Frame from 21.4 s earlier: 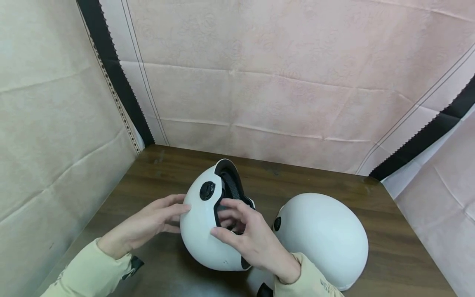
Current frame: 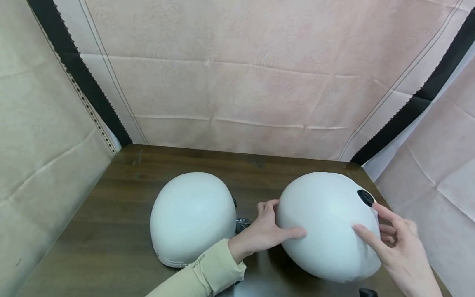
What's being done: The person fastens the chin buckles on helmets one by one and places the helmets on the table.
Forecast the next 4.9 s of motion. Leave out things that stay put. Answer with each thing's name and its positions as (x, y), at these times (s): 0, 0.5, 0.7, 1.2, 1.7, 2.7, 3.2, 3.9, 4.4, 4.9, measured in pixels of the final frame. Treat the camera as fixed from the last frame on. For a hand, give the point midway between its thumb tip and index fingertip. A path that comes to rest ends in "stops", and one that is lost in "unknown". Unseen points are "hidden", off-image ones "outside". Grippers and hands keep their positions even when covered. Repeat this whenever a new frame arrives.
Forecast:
white helmet: (329, 227) (329, 226) (329, 226) (329, 227) (324, 235) (330, 236) (326, 231) stops
left hand: (289, 212) (290, 210) (290, 210) (290, 211) (291, 214) (282, 211) (276, 205) (281, 209) stops
right hand: (366, 216) (375, 219) (374, 218) (375, 219) (361, 218) (377, 220) (394, 234) (375, 257) (374, 270) (370, 290)

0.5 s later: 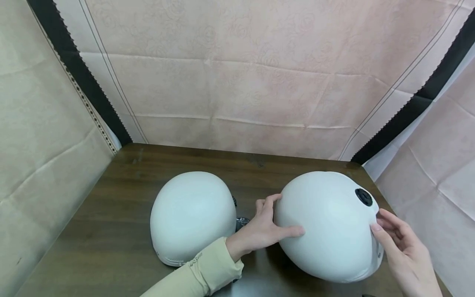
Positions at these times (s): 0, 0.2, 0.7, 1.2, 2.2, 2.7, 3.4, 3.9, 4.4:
white helmet: (329, 226) (329, 226) (329, 227) (324, 235) (330, 236) (326, 231) stops
left hand: (290, 210) (290, 210) (290, 211) (291, 214) (281, 211) (276, 205) (281, 208) stops
right hand: (375, 219) (374, 218) (375, 218) (361, 218) (377, 220) (395, 234) (375, 257) (374, 270) (370, 290)

